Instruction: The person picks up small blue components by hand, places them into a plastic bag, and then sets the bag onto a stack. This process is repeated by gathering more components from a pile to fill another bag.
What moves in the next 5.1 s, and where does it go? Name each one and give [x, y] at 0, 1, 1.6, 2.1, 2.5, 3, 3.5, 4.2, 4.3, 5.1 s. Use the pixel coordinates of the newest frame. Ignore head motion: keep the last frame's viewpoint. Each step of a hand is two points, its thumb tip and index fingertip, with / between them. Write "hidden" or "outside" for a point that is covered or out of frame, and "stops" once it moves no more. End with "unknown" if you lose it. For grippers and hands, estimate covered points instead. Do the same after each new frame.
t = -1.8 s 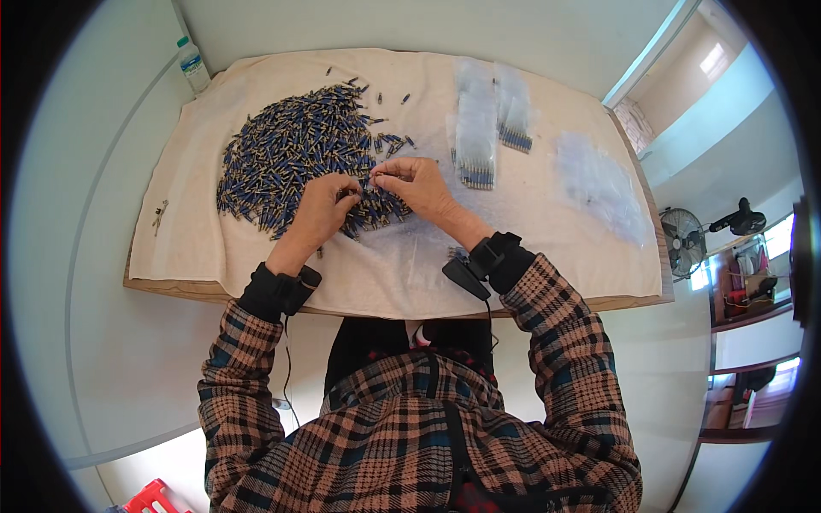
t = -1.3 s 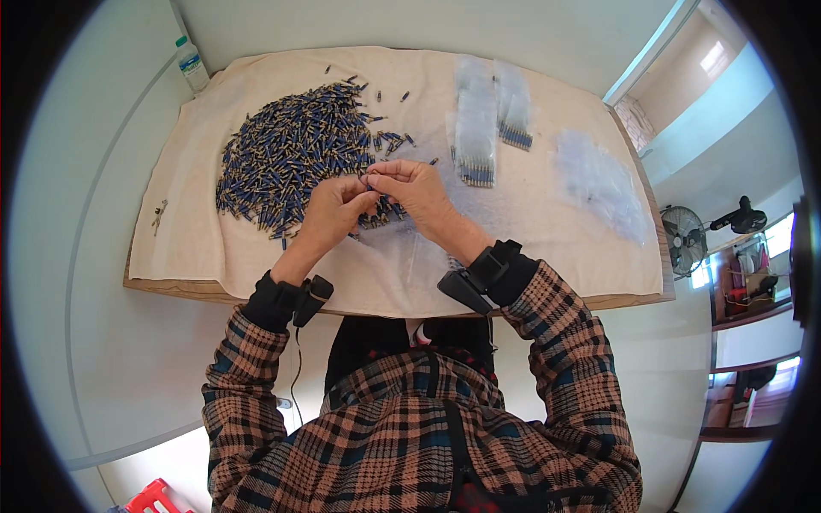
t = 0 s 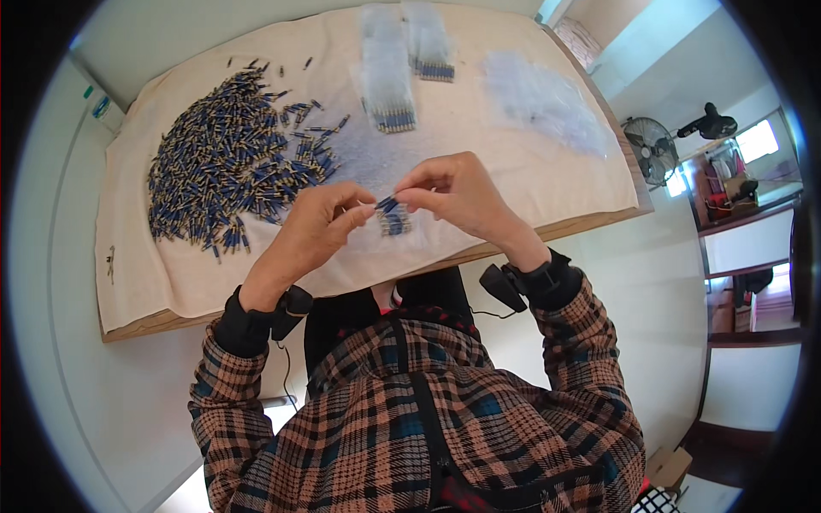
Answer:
clear zip bag with blue components: [380, 227] [390, 221] [392, 223] [394, 224] [395, 224] [398, 225] [404, 227] [380, 232] stops
small bunch of blue components: [386, 204] [412, 237] [402, 235] [400, 236] [400, 238] [402, 239] hidden hidden hidden hidden
left hand: [371, 216]/[370, 220] [384, 237]/[376, 229] [382, 234]/[377, 224] [380, 236]/[381, 222] [378, 235]/[383, 223] [386, 234]/[386, 227] [391, 231]/[385, 225] [287, 199]/[267, 168] [281, 182]/[264, 157] [274, 166]/[272, 164]
right hand: [401, 196]/[399, 191] [426, 236]/[426, 233] [424, 241]/[421, 234] [422, 242]/[418, 232] [422, 239]/[416, 229] [419, 234]/[418, 226] [425, 230]/[428, 225] [301, 176]/[288, 149] [287, 162]/[280, 145] [280, 140]/[277, 136]

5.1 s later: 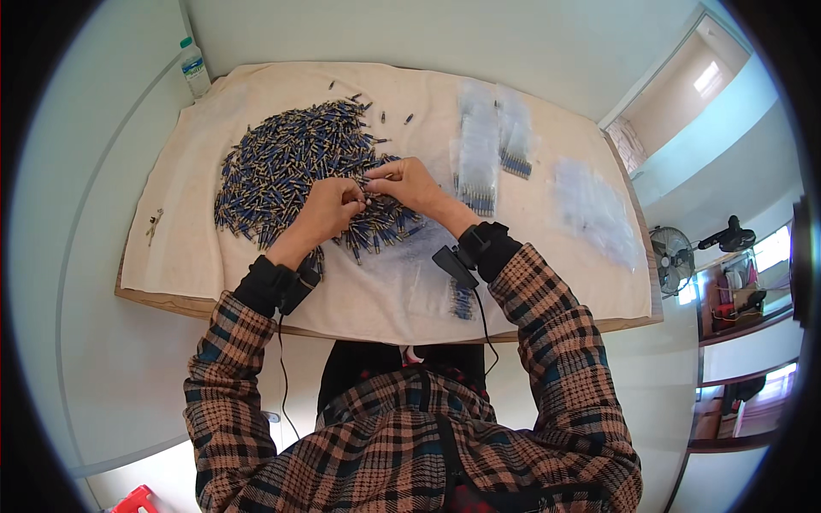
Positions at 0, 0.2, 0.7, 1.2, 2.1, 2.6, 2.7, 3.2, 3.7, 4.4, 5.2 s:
small bunch of blue components: [364, 183] [360, 181] [357, 190] [374, 192] [432, 266] [496, 309] [492, 313] [474, 317] [473, 316] [459, 317] [460, 315]
left hand: [358, 208]/[356, 205] [350, 212]/[351, 207] [349, 187]/[352, 188] [369, 195]/[367, 202] [423, 264]/[421, 265] [449, 306]/[444, 299] [445, 310]/[441, 301] [444, 316]/[439, 308] [444, 315]/[440, 308] [446, 312]/[441, 307] [427, 299]/[426, 296]
right hand: [368, 185]/[364, 179] [370, 178]/[363, 175] [367, 187]/[357, 189] [381, 177]/[365, 206] [446, 265]/[438, 269] [504, 313]/[501, 311] [501, 316]/[498, 317] [484, 316]/[480, 320] [483, 314]/[480, 318] [469, 320]/[474, 309] [476, 315]/[476, 309]

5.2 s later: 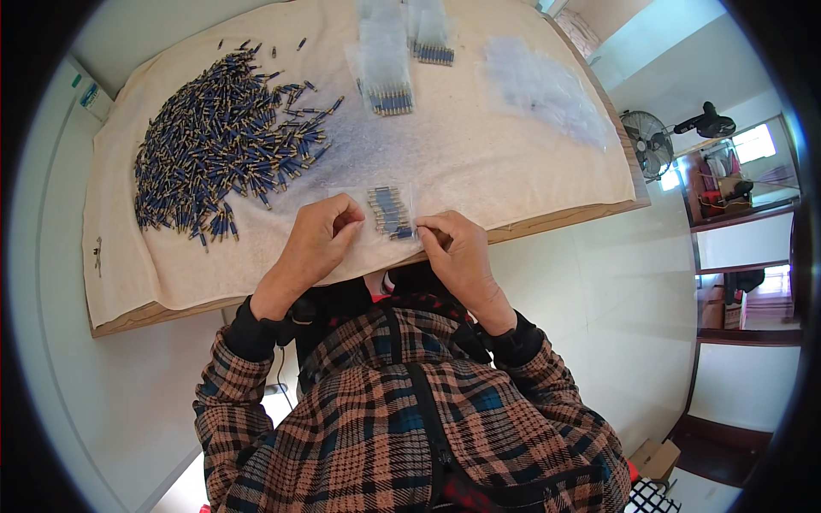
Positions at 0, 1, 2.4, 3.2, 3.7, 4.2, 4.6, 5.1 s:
single blue gold-tipped component: hidden hidden hidden hidden hidden hidden [414, 237] [429, 228]
left hand: [359, 224]/[356, 221] [361, 229]/[361, 226] [363, 243]/[377, 221] [364, 246]/[375, 220] [365, 246]/[370, 211] [362, 247]/[369, 208] [363, 242]/[370, 201] [363, 240]/[370, 199]

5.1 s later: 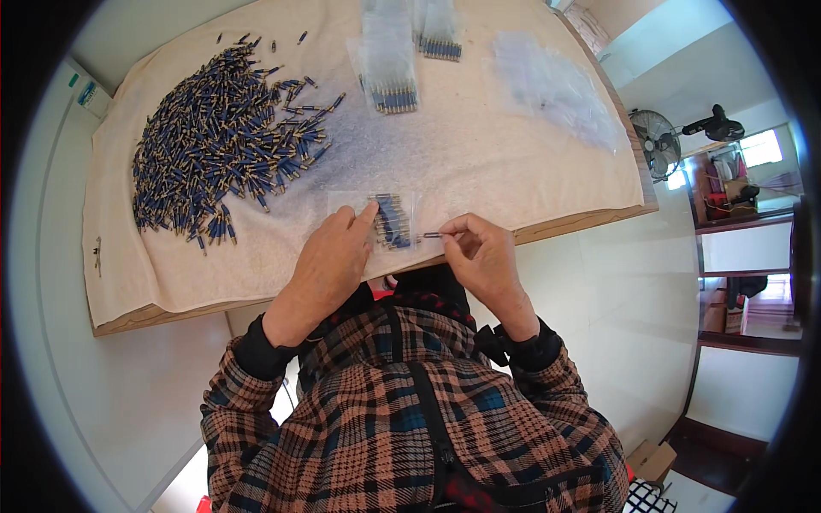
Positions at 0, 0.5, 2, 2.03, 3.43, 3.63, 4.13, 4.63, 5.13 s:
clear zip bag with blue components: [381, 222] [390, 226] [372, 207] [373, 206] [372, 231] [373, 231] [375, 233] [376, 230] [377, 226]
left hand: [365, 245]/[374, 204] [372, 254]/[381, 221] [339, 218]/[354, 189] [347, 207]/[365, 180] [352, 201]/[358, 199] [359, 203]/[366, 201] [361, 211]/[373, 207] [354, 207]/[361, 201] [356, 197]/[363, 190]
right hand: [450, 237]/[449, 234] [371, 158]/[370, 151] [422, 196]/[427, 193] [422, 193]/[426, 191] [398, 212]/[405, 204] [396, 215]/[405, 206] [397, 215]/[410, 210] [395, 206]/[411, 199] [399, 200]/[412, 193]

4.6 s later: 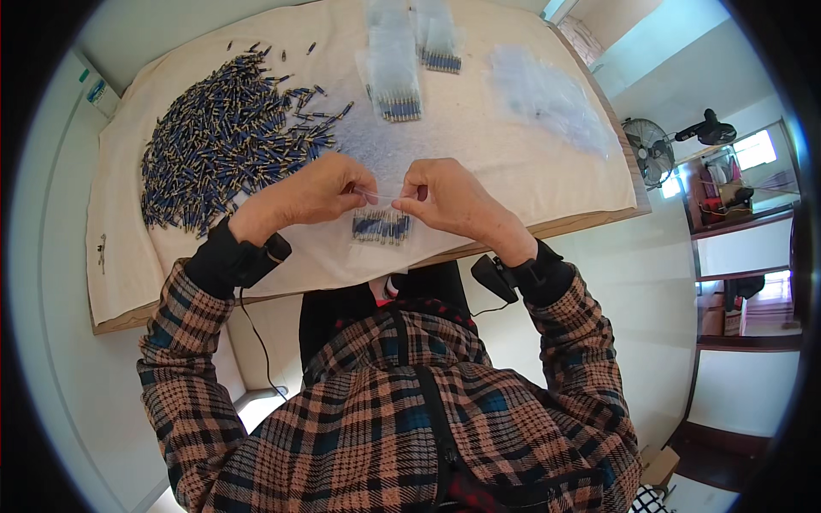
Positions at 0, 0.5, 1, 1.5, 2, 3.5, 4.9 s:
clear zip bag with blue components: [380, 231] [382, 226] [381, 225] [382, 223] [390, 202] [437, 45] [437, 45]
left hand: [360, 207]/[367, 201] [363, 197]/[369, 191] [364, 190]/[376, 187] [366, 186]/[387, 178] [308, 221]/[328, 196] [307, 273]/[308, 263] [300, 270]/[304, 262]
right hand: [400, 206]/[414, 199] [403, 199]/[416, 193] [405, 206]/[417, 196] [394, 200]/[401, 192] [403, 176]/[409, 170] [455, 31]/[455, 18] [498, 112]/[523, 99]

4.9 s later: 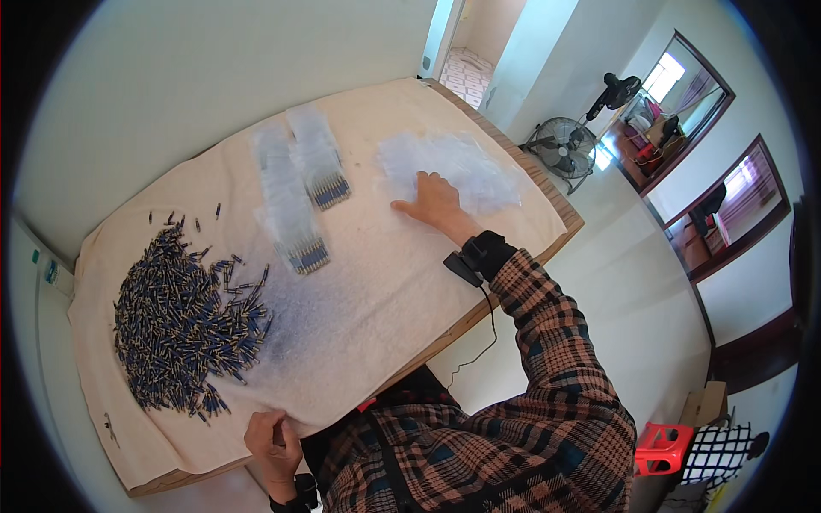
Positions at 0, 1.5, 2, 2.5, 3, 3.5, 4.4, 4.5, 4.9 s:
empty clear zip bag: hidden [294, 423] [300, 413] [289, 407] [289, 383] [293, 397] [303, 378] [296, 379] [301, 371]
left hand: [281, 422]/[282, 415] [293, 429]/[292, 426] [288, 422]/[265, 399] [262, 392]/[257, 392] [281, 388]/[271, 395] [285, 391]/[277, 404] [289, 395]/[275, 385] [268, 387]/[259, 380] [268, 380]/[278, 386]
right hand: [403, 206]/[422, 181] [281, 407]/[279, 408] [295, 415]/[302, 405] [307, 416]/[281, 402] [313, 375]/[317, 376] [324, 411]/[324, 410] [328, 392]/[299, 360] [327, 390]/[298, 356] [331, 360]/[305, 346]

